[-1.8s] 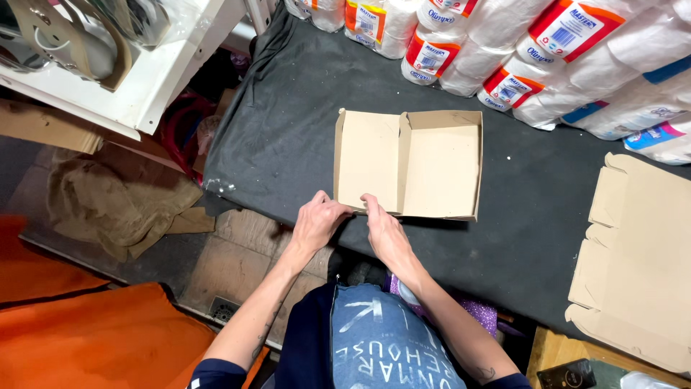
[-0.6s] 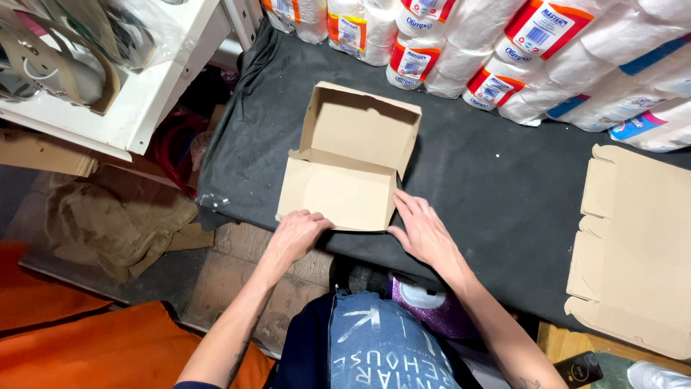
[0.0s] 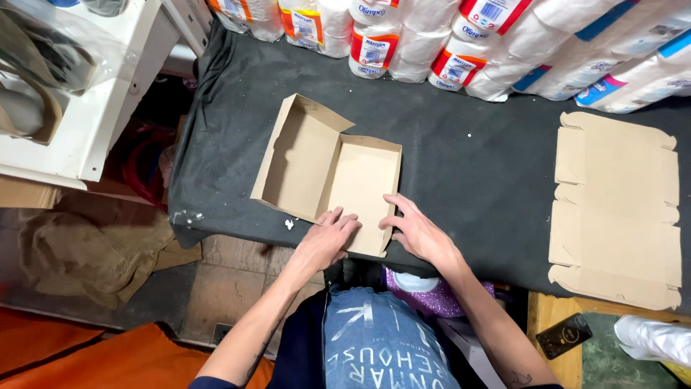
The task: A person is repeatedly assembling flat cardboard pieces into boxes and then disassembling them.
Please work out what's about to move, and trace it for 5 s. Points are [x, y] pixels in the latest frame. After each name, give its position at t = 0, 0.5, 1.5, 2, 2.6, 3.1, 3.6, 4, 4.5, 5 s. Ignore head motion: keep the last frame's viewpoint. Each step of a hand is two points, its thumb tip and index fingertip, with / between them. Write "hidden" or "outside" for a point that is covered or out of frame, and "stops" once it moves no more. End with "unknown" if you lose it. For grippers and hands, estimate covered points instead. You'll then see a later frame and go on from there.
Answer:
brown cardboard clamshell box: [329, 175] [331, 172] [322, 177] [321, 182] [321, 178] [323, 174] [322, 179] [314, 183] [316, 175] [321, 173]
left hand: [343, 260]/[358, 222] [357, 231]/[356, 231] [342, 230]/[342, 223] [350, 230]/[347, 222] [368, 223]/[366, 228] [368, 226]/[368, 227] [343, 261]/[345, 257] [309, 244]/[314, 234] [323, 228]/[320, 229] [328, 232]/[330, 232]
right hand: [398, 236]/[385, 222] [396, 242]/[406, 236] [393, 230]/[400, 232] [387, 225]/[386, 224] [387, 230]/[383, 228] [383, 230]/[381, 229] [378, 233]/[378, 228] [348, 235]/[355, 232] [349, 230]/[355, 234] [346, 232]/[346, 223]

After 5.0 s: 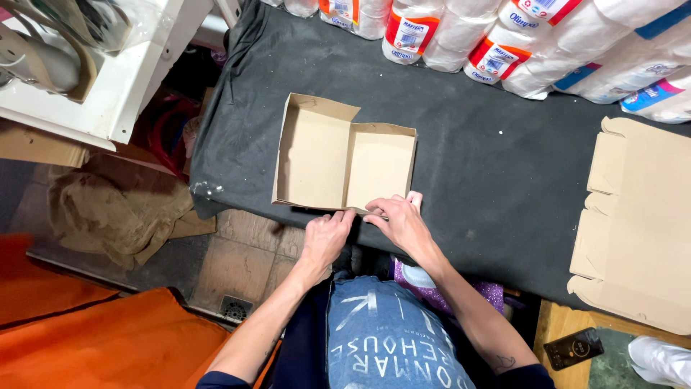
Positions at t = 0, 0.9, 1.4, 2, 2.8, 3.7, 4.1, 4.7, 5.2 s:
brown cardboard clamshell box: [345, 157] [352, 157] [387, 167] [383, 182] [386, 181] [400, 178] [440, 190] [447, 190] [439, 187]
left hand: [347, 217]/[348, 217] [342, 222]/[318, 212] [345, 210]/[340, 175] [337, 213]/[355, 201] [364, 219]/[348, 221] [359, 201]/[348, 193] [397, 195]/[399, 184] [415, 203]/[398, 187] [407, 195]/[396, 183]
right hand: [365, 219]/[366, 210] [370, 222]/[373, 218] [446, 170]/[458, 151] [431, 159]/[433, 154] [433, 166]/[435, 180] [441, 195]/[448, 189] [465, 239]/[495, 226] [473, 251]/[499, 231] [464, 245]/[485, 233]

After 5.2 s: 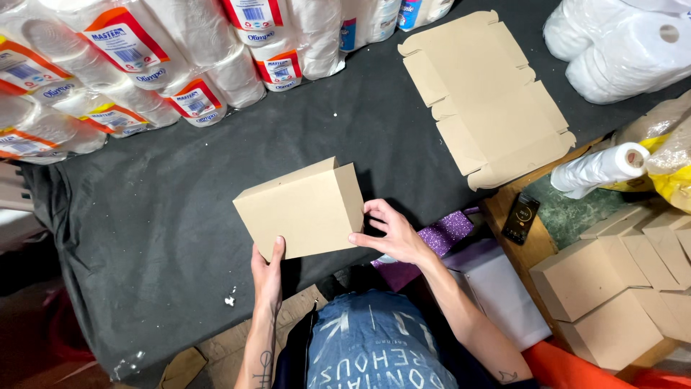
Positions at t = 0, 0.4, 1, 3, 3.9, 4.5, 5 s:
die-cut foldable cardboard box blank: [486, 99] [486, 99] [486, 99] [486, 99] [480, 100] [455, 74] [286, 218]
left hand: [282, 236]/[272, 230] [278, 235]/[269, 231] [273, 235]/[270, 233] [311, 250]/[313, 243] [297, 257]/[296, 255] [304, 253]/[306, 248] [192, 281]/[230, 255]
right hand: [349, 242]/[363, 215] [344, 254]/[356, 222] [342, 248]/[352, 213] [551, 303]/[526, 297] [513, 159]/[526, 166] [439, 151]/[454, 155] [393, 210]/[368, 221]

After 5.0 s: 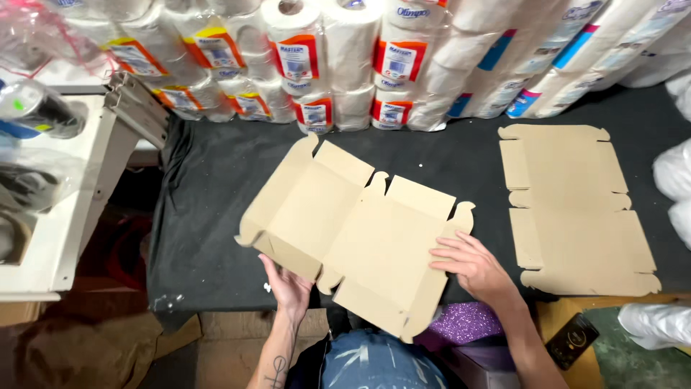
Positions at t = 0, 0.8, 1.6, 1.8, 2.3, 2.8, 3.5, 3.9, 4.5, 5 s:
die-cut foldable cardboard box blank: [356, 232] [367, 234] [378, 227] [380, 228] [378, 222] [378, 222] [372, 222] [374, 223] [369, 223] [336, 215]
left hand: [265, 250]/[299, 243] [277, 276]/[256, 259] [303, 264]/[309, 266] [306, 263]/[313, 262] [309, 270]/[306, 259] [355, 257]/[351, 267] [354, 253]/[350, 265] [352, 260]/[349, 267] [369, 303]/[379, 257] [321, 284]/[318, 279]
right hand: [457, 265]/[429, 266] [326, 282]/[313, 268] [344, 262]/[334, 260] [343, 261]/[334, 260] [357, 288]/[347, 251] [376, 268]/[375, 259] [359, 265]/[356, 251] [381, 264]/[382, 252] [438, 281]/[461, 253] [404, 277]/[407, 264]

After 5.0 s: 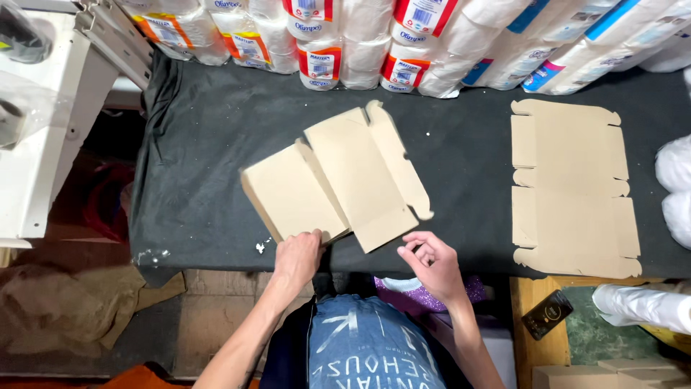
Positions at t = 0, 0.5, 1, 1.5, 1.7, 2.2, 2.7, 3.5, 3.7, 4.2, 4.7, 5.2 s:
die-cut foldable cardboard box blank: [337, 182] [302, 191] [302, 192] [310, 197] [312, 193] [316, 194] [312, 197] [306, 195] [306, 195] [305, 193] [309, 198] [313, 193]
left hand: [317, 250]/[314, 245] [368, 248]/[362, 226] [329, 262]/[336, 243] [343, 275]/[345, 258] [353, 254]/[345, 251] [359, 239]/[353, 247] [361, 244]/[365, 249] [346, 257]/[347, 249] [312, 268]/[315, 250] [315, 252]/[313, 253] [331, 243]/[328, 246] [331, 260]/[328, 240]
right hand: [406, 249]/[411, 237] [371, 245]/[376, 226] [399, 218]/[370, 194] [373, 280]/[376, 273] [385, 271]/[392, 269] [380, 255]/[381, 253] [385, 249]/[388, 248] [355, 256]/[355, 245] [355, 249]/[352, 248] [335, 247]/[332, 241] [343, 251]/[336, 230] [352, 245]/[341, 228]

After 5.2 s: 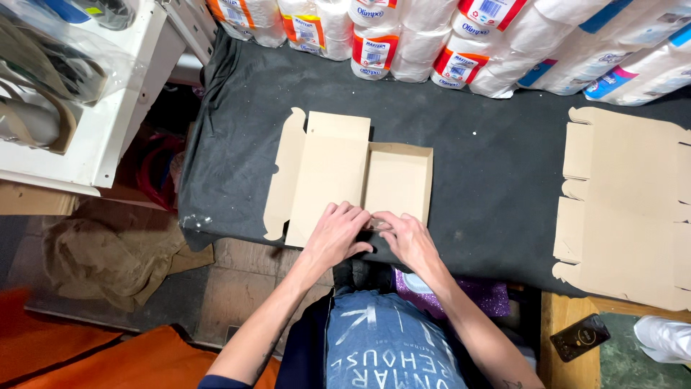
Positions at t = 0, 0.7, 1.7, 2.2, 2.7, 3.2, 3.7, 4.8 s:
die-cut foldable cardboard box blank: [351, 180] [385, 179] [383, 174] [372, 183] [356, 179] [370, 172] [373, 161] [372, 161]
left hand: [361, 248]/[361, 228] [313, 254]/[323, 226] [340, 220]/[336, 218] [303, 229]/[323, 214] [374, 240]/[372, 236] [368, 244]/[372, 229] [392, 213]/[388, 218] [391, 216]/[385, 220]
right hand: [383, 237]/[375, 218] [368, 254]/[352, 231] [355, 221]/[347, 211] [371, 244]/[362, 248] [405, 222]/[385, 205] [411, 242]/[407, 234] [413, 229]/[409, 227] [408, 221]/[408, 211]

